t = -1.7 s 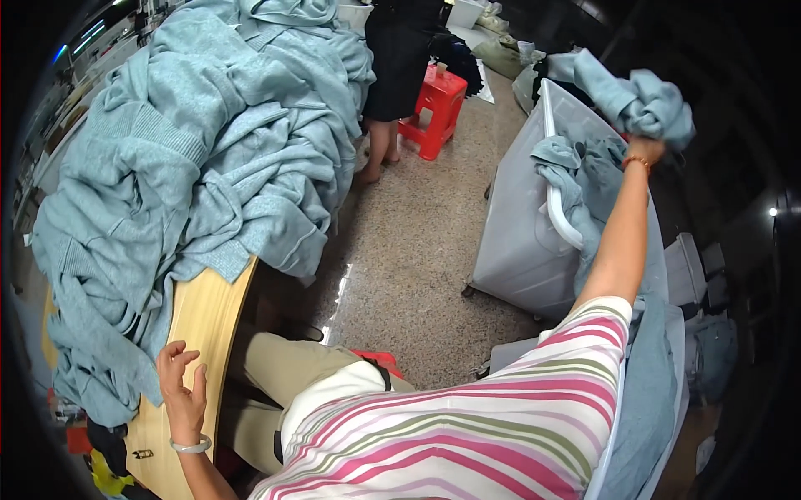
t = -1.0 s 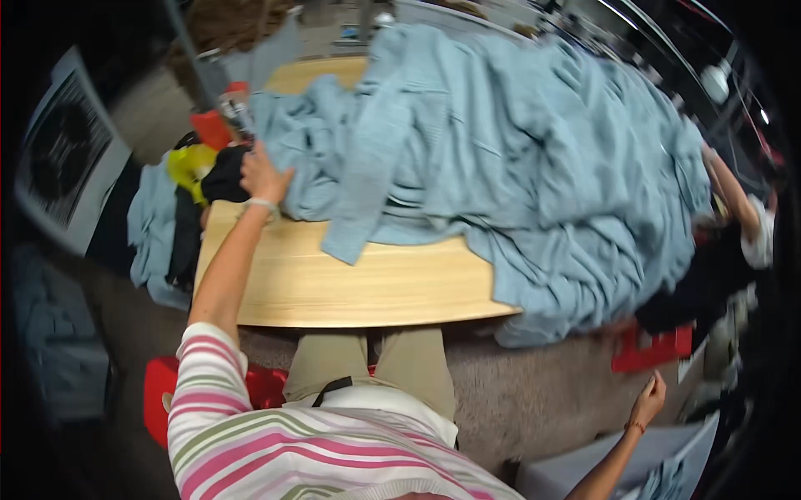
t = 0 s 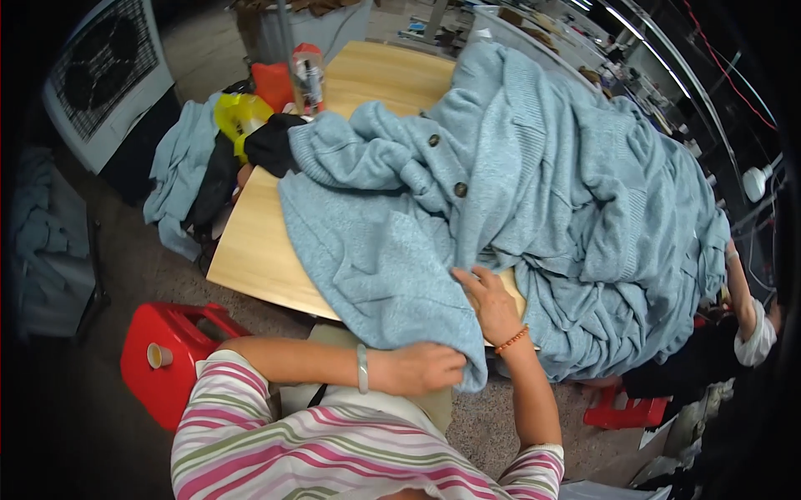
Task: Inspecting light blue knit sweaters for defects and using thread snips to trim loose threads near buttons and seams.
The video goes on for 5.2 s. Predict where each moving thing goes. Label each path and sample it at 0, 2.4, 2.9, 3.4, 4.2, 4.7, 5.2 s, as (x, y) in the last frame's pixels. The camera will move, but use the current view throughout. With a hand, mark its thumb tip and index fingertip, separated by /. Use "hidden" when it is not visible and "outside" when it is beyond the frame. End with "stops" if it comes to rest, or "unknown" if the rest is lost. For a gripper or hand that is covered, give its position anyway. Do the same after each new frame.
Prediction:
light blue buttoned knit cardigan: (382, 262) (524, 103) (467, 267) (476, 257) (452, 225) (626, 265) (603, 270)

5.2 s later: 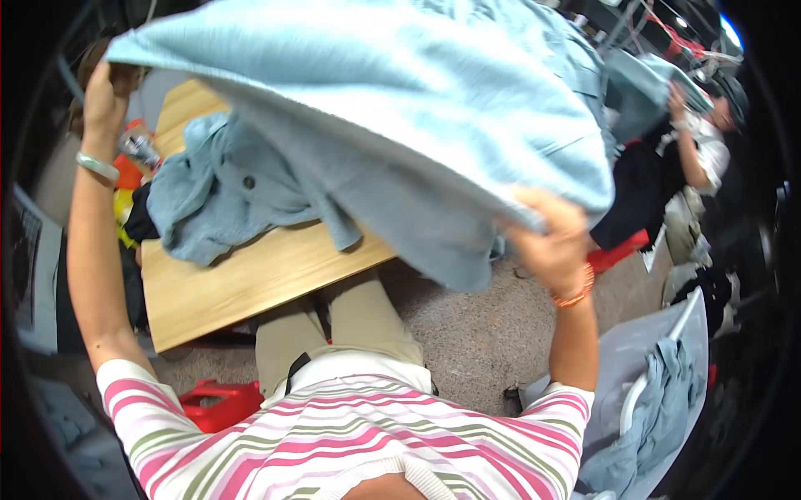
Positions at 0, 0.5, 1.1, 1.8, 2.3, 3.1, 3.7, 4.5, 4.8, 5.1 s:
light blue buttoned knit cardigan: (394, 119) (296, 223) (329, 222) (301, 216) (295, 239) (297, 210) (300, 210) (304, 247) (305, 249) (310, 249)
left hand: (104, 61)/(124, 44) (123, 166)/(135, 153) (164, 118)/(169, 115) (220, 304)/(212, 246) (217, 378)/(217, 372) (193, 231)/(176, 222) (189, 223)/(182, 210) (225, 278)/(215, 266) (256, 310)/(234, 297) (275, 311)/(264, 303)
right hand: (501, 225)/(503, 195) (388, 320)/(379, 308) (503, 233)/(495, 231) (375, 347)/(362, 341) (401, 330)/(400, 322) (440, 138)/(443, 139) (366, 101)/(364, 87) (445, 193)/(437, 185) (467, 181)/(463, 167) (455, 182)/(452, 172)

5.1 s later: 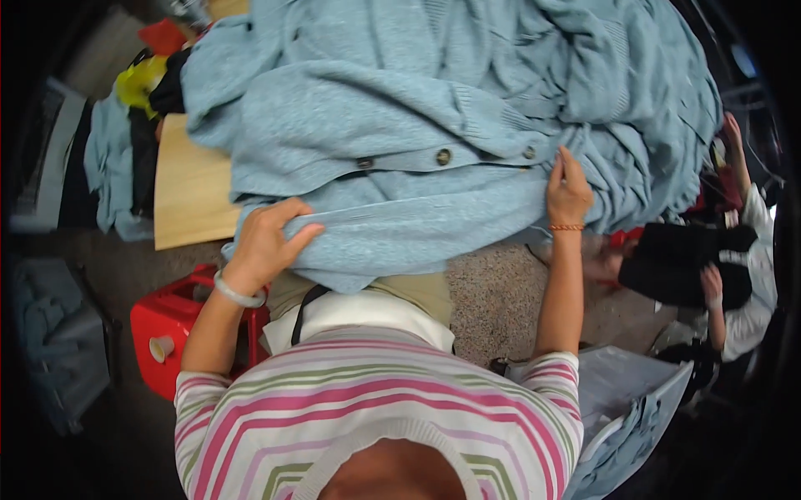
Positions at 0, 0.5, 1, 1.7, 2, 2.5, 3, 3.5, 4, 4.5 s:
light blue buttoned knit cardigan: (382, 169) (370, 171) (371, 162) (395, 162) (386, 157) (346, 169) (354, 175) (383, 173) (402, 165) (392, 164)
black thread snips: hidden hidden hidden hidden hidden hidden hidden (198, 119) (192, 129) (288, 245)
left hand: (317, 231)/(306, 217) (320, 222)/(315, 212) (349, 240)/(350, 219) (364, 155)/(355, 145) (366, 162)/(360, 164) (247, 125)/(204, 112) (229, 132)/(236, 118) (209, 121)/(202, 110) (186, 129)/(182, 130) (263, 253)/(257, 249)
right hand: (559, 157)/(561, 146) (523, 152)/(522, 137) (368, 231)/(362, 218) (375, 231)/(370, 218) (376, 227)/(373, 214) (390, 210)/(379, 191) (382, 202)/(374, 193) (374, 228)/(372, 211) (370, 232)/(367, 215) (324, 279)/(321, 223)

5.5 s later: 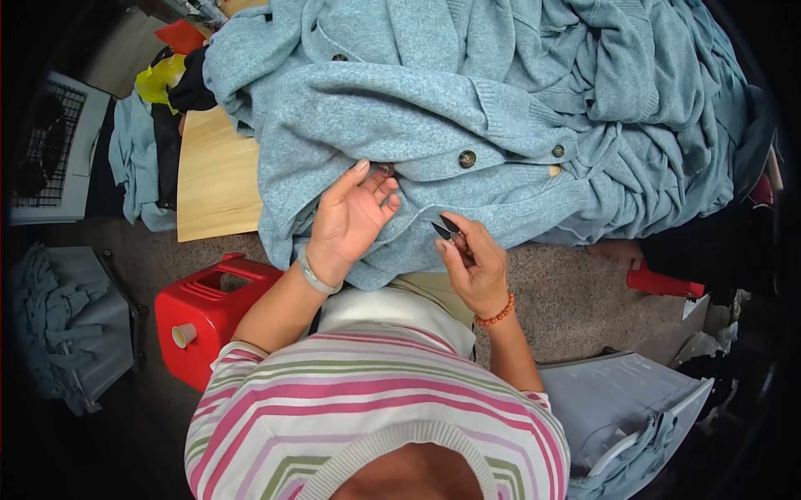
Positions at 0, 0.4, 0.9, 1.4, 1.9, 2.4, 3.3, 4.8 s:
light blue buttoned knit cardigan: (394, 162) (393, 163) (398, 165) (398, 164) (398, 165) (400, 165) (414, 165) (426, 160)
black thread snips: (453, 235) (446, 227) (429, 212) (419, 207) (416, 204) (413, 204) (497, 214) (470, 187)
left hand: (362, 164)/(372, 161) (367, 176)/(375, 165) (374, 190)/(388, 188) (380, 195)/(396, 193) (380, 193)/(395, 200) (380, 194)/(396, 197) (445, 182)/(460, 180) (442, 168)/(463, 172)
right hand: (439, 243)/(448, 217) (436, 234)/(443, 206) (429, 222)/(437, 199) (420, 220)/(431, 200) (418, 217)/(430, 200) (417, 217)/(428, 200) (484, 216)/(489, 208) (468, 197)/(472, 208)

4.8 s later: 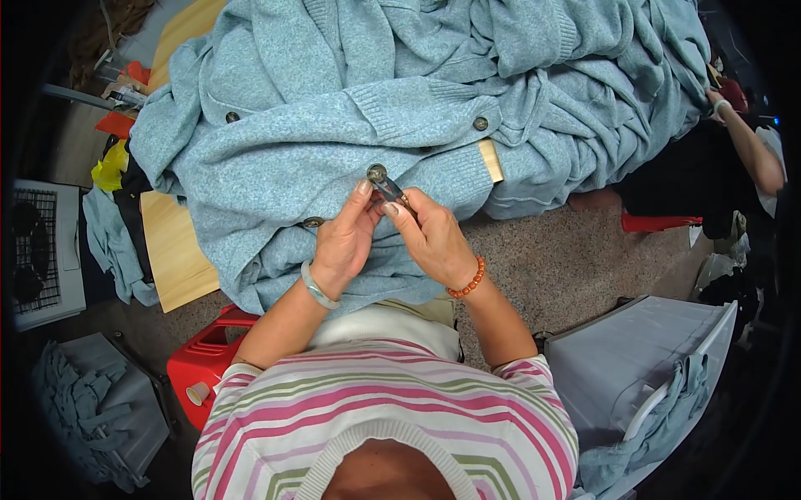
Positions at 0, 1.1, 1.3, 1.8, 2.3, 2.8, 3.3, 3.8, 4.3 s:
light blue buttoned knit cardigan: (325, 187) (326, 189) (327, 189) (328, 188) (328, 187) (328, 185) (329, 186) (330, 185) (342, 189)
black thread snips: (393, 194) (445, 178) (436, 176) (398, 204) (397, 198) (398, 197) (395, 195) (394, 192) (470, 118)
left hand: (359, 184)/(382, 180) (358, 190)/(383, 186) (361, 194)/(386, 190) (354, 181)/(373, 180) (361, 183)/(383, 184) (358, 182)/(382, 185) (362, 183)/(385, 183) (360, 185)/(382, 183) (395, 190)/(401, 156)
right hand: (391, 205)/(403, 213) (424, 184)/(428, 189) (417, 187)/(425, 189) (390, 214)/(403, 230) (386, 208)/(399, 209) (387, 208)/(399, 207) (388, 206)/(401, 204) (391, 201)/(399, 203) (469, 129)/(473, 101)

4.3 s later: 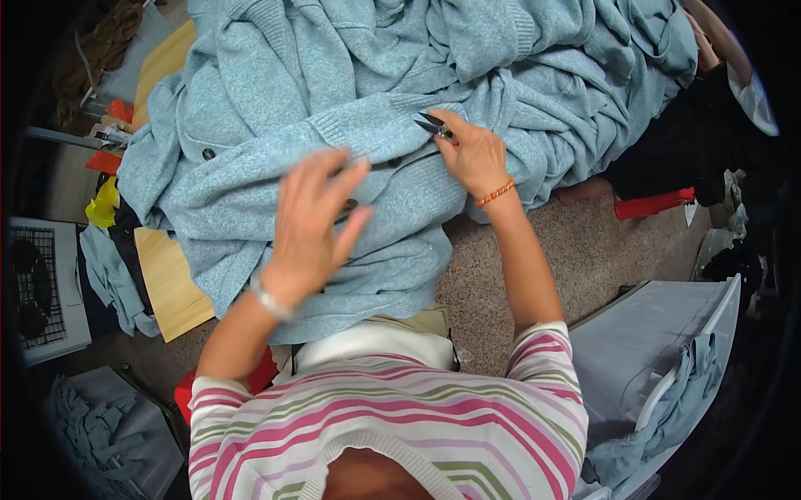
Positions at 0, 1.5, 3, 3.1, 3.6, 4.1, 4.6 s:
black thread snips: (437, 127) (442, 140) (406, 179) (402, 178) (398, 180) hidden hidden
left hand: (365, 211)/(366, 176) (407, 169)/(407, 145) (370, 159)/(377, 150) (371, 160)/(377, 153) (383, 173)/(386, 169) (416, 232)/(417, 208) (409, 250)/(416, 217)
right hand: (438, 138)/(438, 110) (428, 154)/(421, 146) (409, 196)/(417, 165) (404, 195)/(412, 166) (403, 192)/(412, 175) (450, 181)/(460, 183) (465, 176)/(473, 159)

